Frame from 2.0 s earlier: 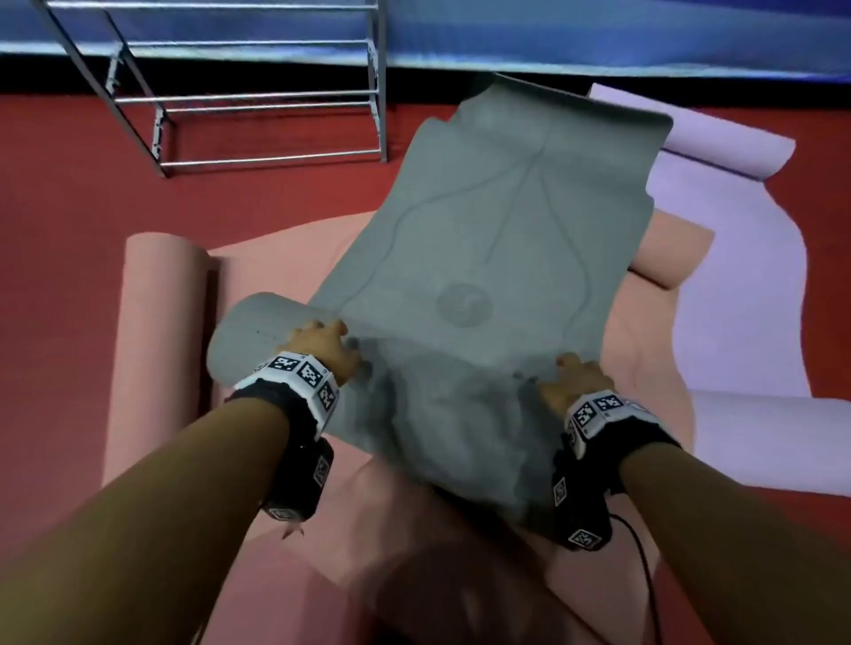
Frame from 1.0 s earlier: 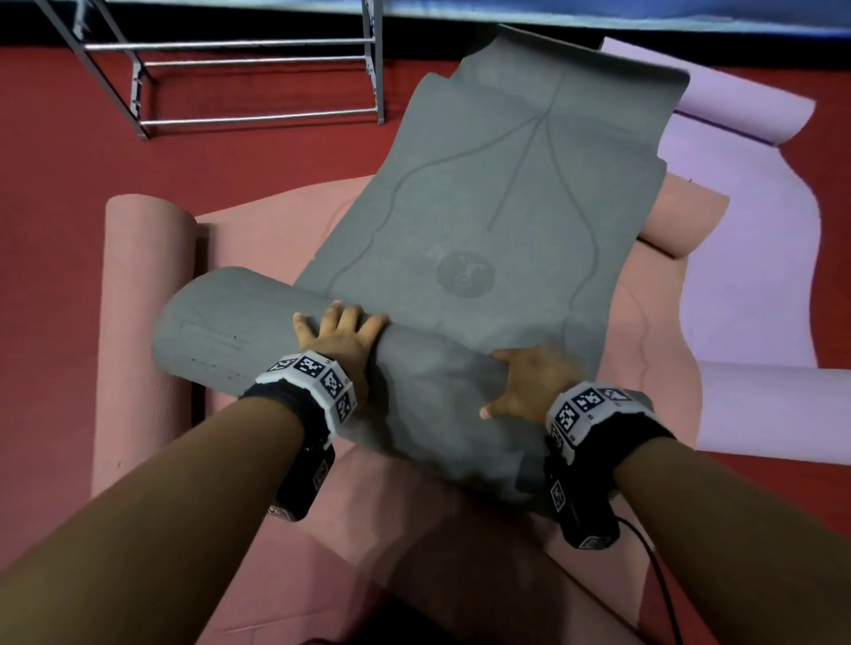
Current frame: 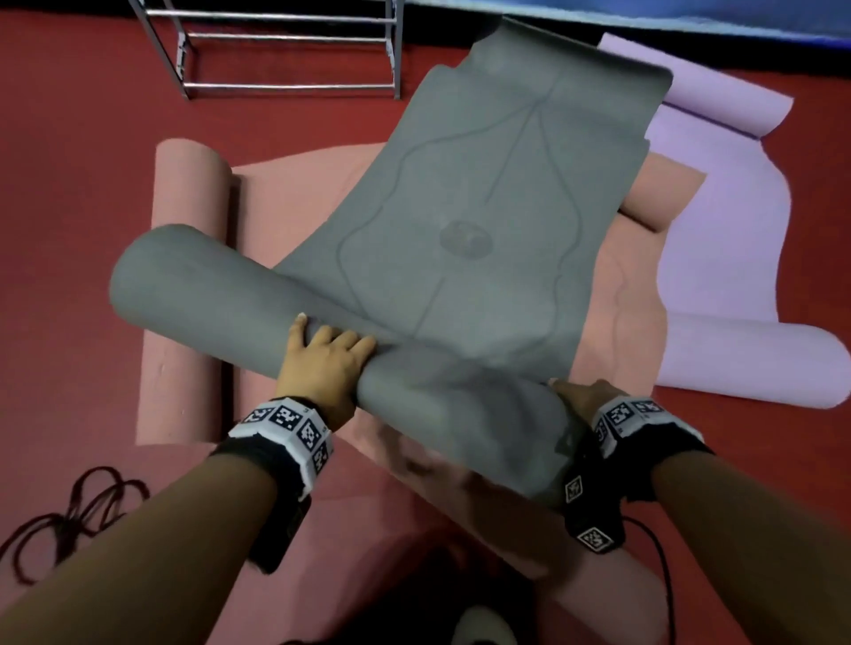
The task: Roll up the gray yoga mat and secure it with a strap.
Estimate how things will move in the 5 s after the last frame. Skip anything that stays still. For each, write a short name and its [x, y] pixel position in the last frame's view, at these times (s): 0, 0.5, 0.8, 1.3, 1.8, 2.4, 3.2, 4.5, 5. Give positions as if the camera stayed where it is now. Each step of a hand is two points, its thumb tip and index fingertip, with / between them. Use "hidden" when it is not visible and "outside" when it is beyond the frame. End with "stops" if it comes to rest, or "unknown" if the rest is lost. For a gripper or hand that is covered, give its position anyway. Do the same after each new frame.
gray yoga mat: [439, 286] [426, 313] [427, 325] [459, 429] [488, 539] outside outside outside outside
left hand: [353, 388]/[370, 351] [335, 430]/[345, 358] [337, 444]/[340, 364] [312, 516]/[321, 369] outside/[390, 584] outside outside outside unknown
right hand: [553, 397]/[579, 396] [519, 390]/[559, 391] [517, 421]/[561, 404] outside/[561, 544] outside/[744, 567] outside outside outside outside

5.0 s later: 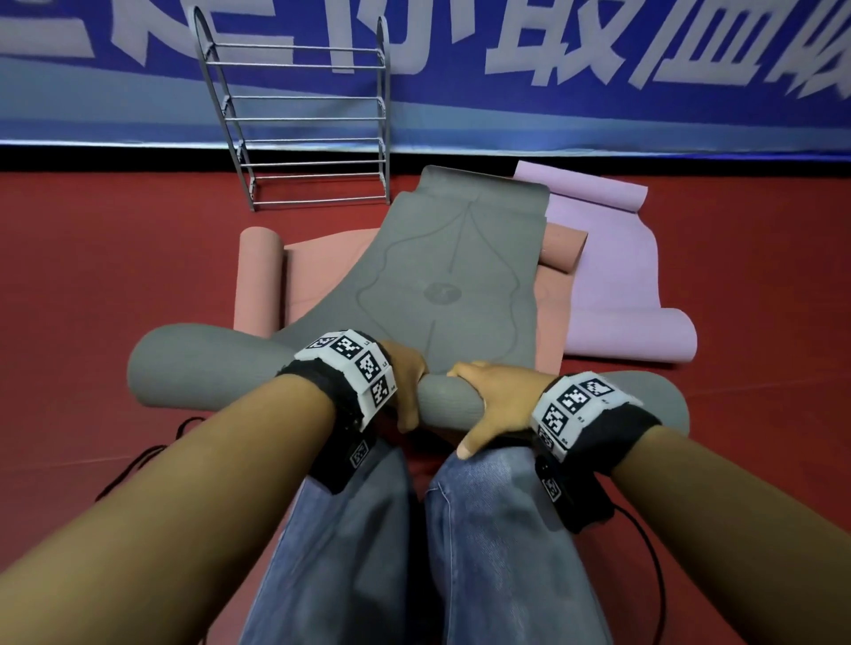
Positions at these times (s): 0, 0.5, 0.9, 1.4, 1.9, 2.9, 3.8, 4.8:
gray yoga mat: [432, 332] [425, 327] [432, 342] [422, 332] [428, 342] [456, 353] [449, 349] [446, 351]
left hand: [414, 442]/[419, 422] [406, 417]/[420, 375] [383, 463]/[395, 438] [395, 446]/[415, 385] [389, 455]/[415, 419] [412, 478]/[429, 459] [397, 477]/[422, 455] [404, 462]/[421, 412]
right hand: [457, 457]/[445, 391] [461, 436]/[460, 413] [455, 464]/[444, 407] [458, 452]/[445, 418] [455, 466]/[423, 397] [488, 477]/[454, 405] [458, 475]/[433, 410] [463, 485]/[449, 403]

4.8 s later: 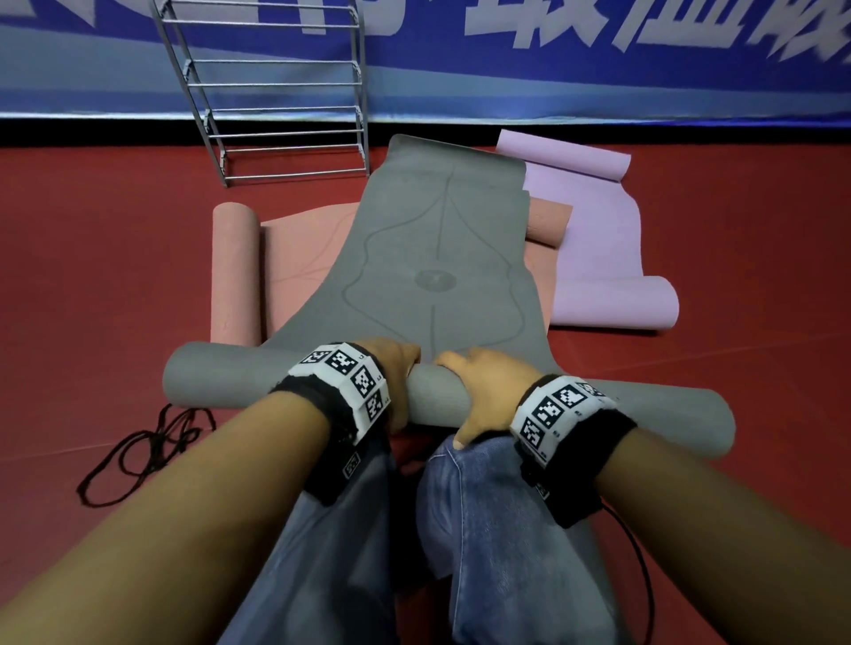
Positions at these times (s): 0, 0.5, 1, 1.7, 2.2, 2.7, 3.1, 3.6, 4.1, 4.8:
gray yoga mat: [432, 319] [434, 315] [434, 329] [431, 319] [429, 318] [432, 314] [436, 312] [381, 302] [381, 302] [382, 312]
left hand: [393, 432]/[409, 381] [399, 419]/[413, 370] [388, 452]/[412, 438] [405, 458]/[418, 372] [407, 432]/[421, 362] [394, 426]/[420, 351] [392, 417]/[408, 363] [305, 425]/[315, 384] [345, 426]/[363, 345] [356, 449]/[375, 396]
right hand: [454, 452]/[437, 372] [456, 426]/[445, 384] [463, 456]/[436, 389] [465, 446]/[424, 370] [461, 450]/[432, 358] [461, 425]/[429, 355] [460, 428]/[431, 358] [389, 418]/[347, 361] [403, 410]/[373, 356] [413, 448]/[378, 350]

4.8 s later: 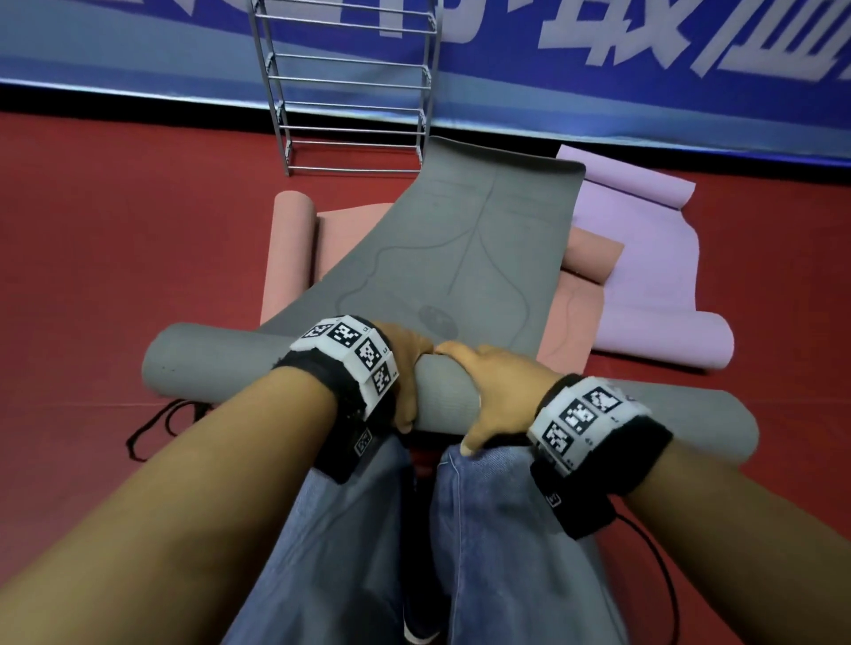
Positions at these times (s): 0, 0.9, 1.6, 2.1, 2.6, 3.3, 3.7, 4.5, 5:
gray yoga mat: [445, 317] [446, 312] [447, 313] [444, 321] [449, 316] [448, 314] [456, 299] [463, 323] [458, 320]
left hand: [409, 446]/[427, 397] [403, 425]/[422, 356] [394, 424]/[422, 389] [397, 431]/[418, 349] [368, 427]/[401, 362] [389, 416]/[420, 335] [423, 387]/[428, 327] [403, 423]/[445, 347] [399, 415]/[444, 340]
right hand: [461, 454]/[435, 353] [461, 431]/[437, 348] [485, 433]/[456, 385] [444, 437]/[431, 342] [440, 436]/[426, 332] [456, 416]/[430, 339] [503, 384]/[458, 306] [512, 429]/[475, 359] [479, 427]/[458, 348]

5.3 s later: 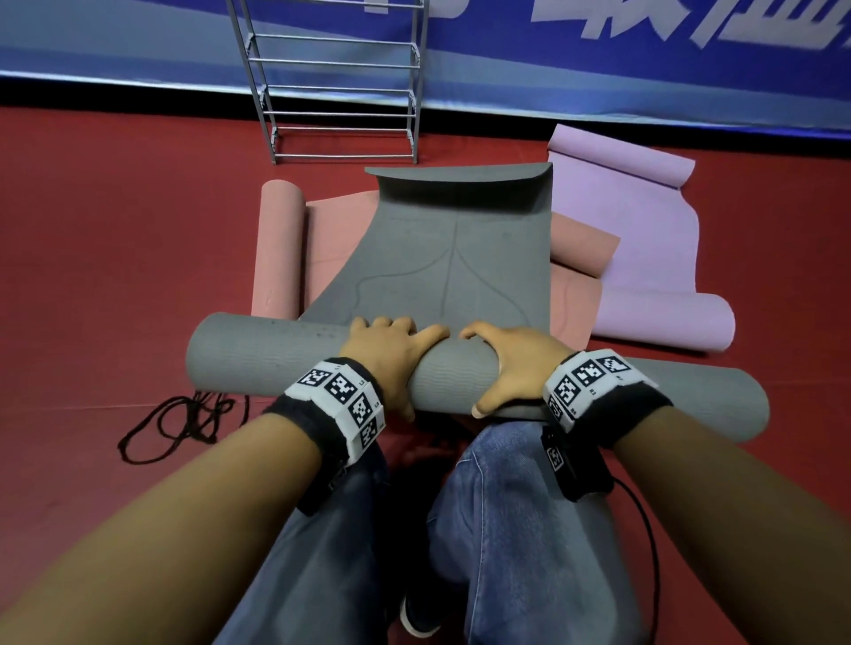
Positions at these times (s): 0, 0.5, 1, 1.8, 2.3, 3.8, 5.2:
gray yoga mat: [452, 313] [455, 311] [454, 319] [454, 315] [455, 315] [448, 317] [452, 339]
left hand: [414, 421]/[443, 335] [411, 404]/[435, 351] [417, 441]/[455, 343] [407, 429]/[437, 332] [413, 415]/[431, 356] [416, 416]/[434, 345] [414, 435]/[421, 392]
right hand: [473, 416]/[459, 341] [478, 411]/[452, 339] [477, 424]/[454, 357] [478, 418]/[450, 335] [495, 417]/[458, 354] [477, 424]/[452, 324] [496, 447]/[463, 344]

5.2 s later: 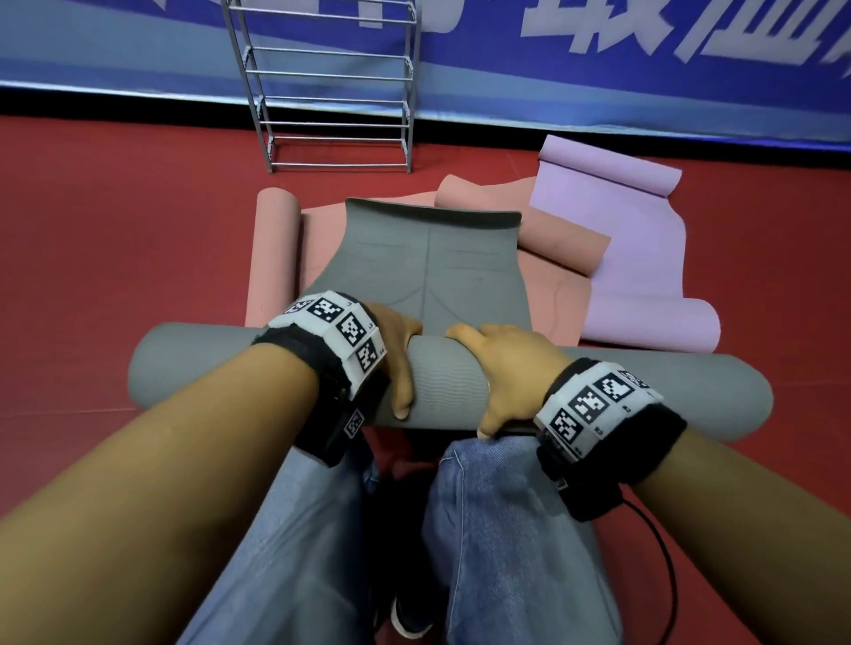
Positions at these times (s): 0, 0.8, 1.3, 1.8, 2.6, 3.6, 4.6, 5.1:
gray yoga mat: [436, 339] [434, 337] [433, 339] [433, 339] [433, 361] [428, 345] [425, 340] [427, 347]
left hand: [398, 430]/[407, 391] [413, 421]/[419, 348] [410, 412]/[425, 339] [409, 413]/[423, 339] [402, 433]/[427, 373] [400, 433]/[420, 329] [397, 405]/[415, 318] [390, 403]/[398, 345]
right hand: [479, 443]/[448, 344] [466, 435]/[438, 321] [464, 418]/[436, 332] [467, 429]/[444, 320] [488, 447]/[440, 359] [452, 424]/[429, 330] [463, 420]/[437, 312] [474, 418]/[437, 330]

